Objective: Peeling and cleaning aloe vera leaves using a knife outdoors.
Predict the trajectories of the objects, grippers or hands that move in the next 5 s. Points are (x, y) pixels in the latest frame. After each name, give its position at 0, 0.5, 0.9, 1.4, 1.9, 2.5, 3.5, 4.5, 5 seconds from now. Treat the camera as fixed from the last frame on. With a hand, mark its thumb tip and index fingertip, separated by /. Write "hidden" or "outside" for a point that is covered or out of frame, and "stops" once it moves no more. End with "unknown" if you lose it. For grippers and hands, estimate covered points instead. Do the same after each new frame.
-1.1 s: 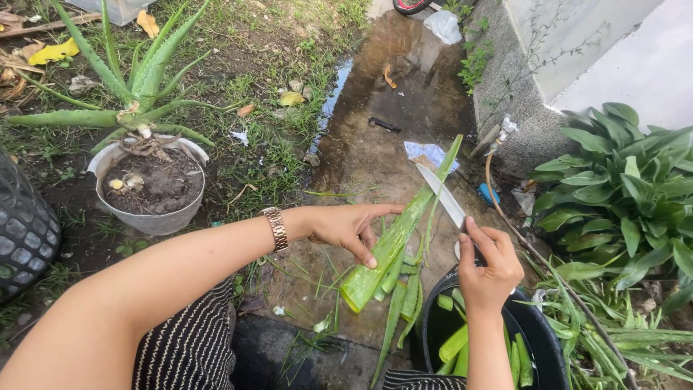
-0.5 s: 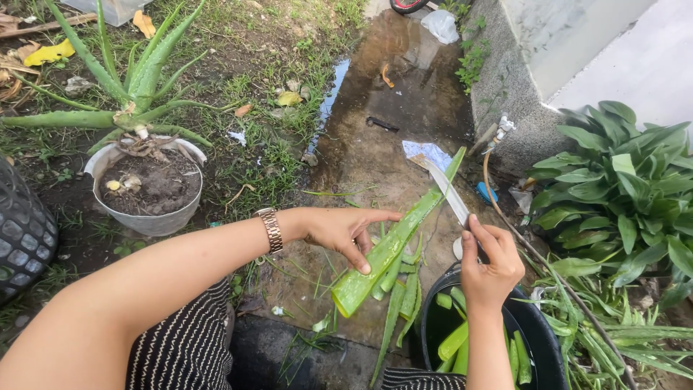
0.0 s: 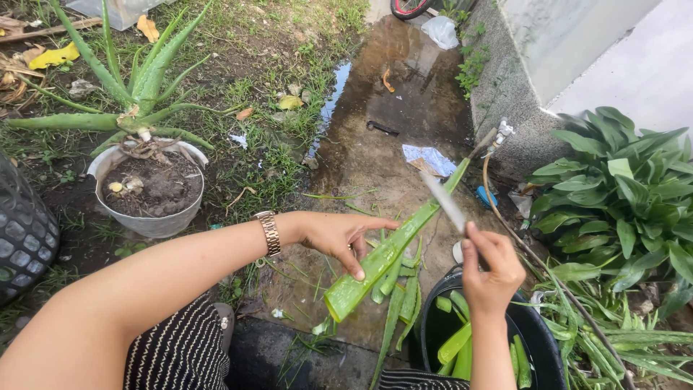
long cut aloe vera leaf: (393, 247) (393, 251) (392, 250) (391, 260) (345, 264) (302, 309) (350, 273) (378, 178) (380, 186)
steel kitchen knife with black handle: (457, 218) (470, 218) (465, 218) (479, 213) (440, 241) (355, 320) (398, 323) (399, 213) (387, 209)
left hand: (360, 281)/(401, 226) (357, 285)/(401, 232) (355, 281)/(403, 232) (353, 289)/(402, 241) (314, 279)/(358, 248) (284, 318)/(302, 303) (342, 294)/(348, 277) (376, 210)/(377, 184) (363, 205)/(373, 190)
right hand: (471, 237)/(476, 223) (477, 238)/(484, 223) (473, 239)/(477, 225) (483, 235)/(490, 221) (449, 257)/(448, 248) (359, 341)/(360, 323) (408, 335)/(397, 319) (405, 240)/(399, 230) (366, 228)/(371, 229)

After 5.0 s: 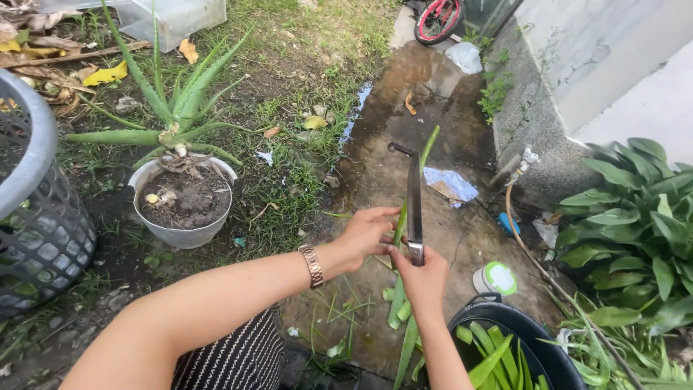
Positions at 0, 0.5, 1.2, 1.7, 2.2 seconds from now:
long cut aloe vera leaf: (407, 206) (410, 211) (391, 172) (396, 178) (412, 185)
steel kitchen knife with black handle: (415, 230) (432, 232) (396, 267) (397, 271) (404, 264)
left hand: (389, 225)/(399, 210) (400, 245)/(405, 225) (382, 202)/(395, 194) (389, 204)/(401, 197) (398, 219)/(411, 214)
right hand: (392, 249)/(397, 250) (401, 253)/(409, 251) (414, 288)/(417, 262) (420, 289)/(421, 265) (425, 284)/(427, 260)

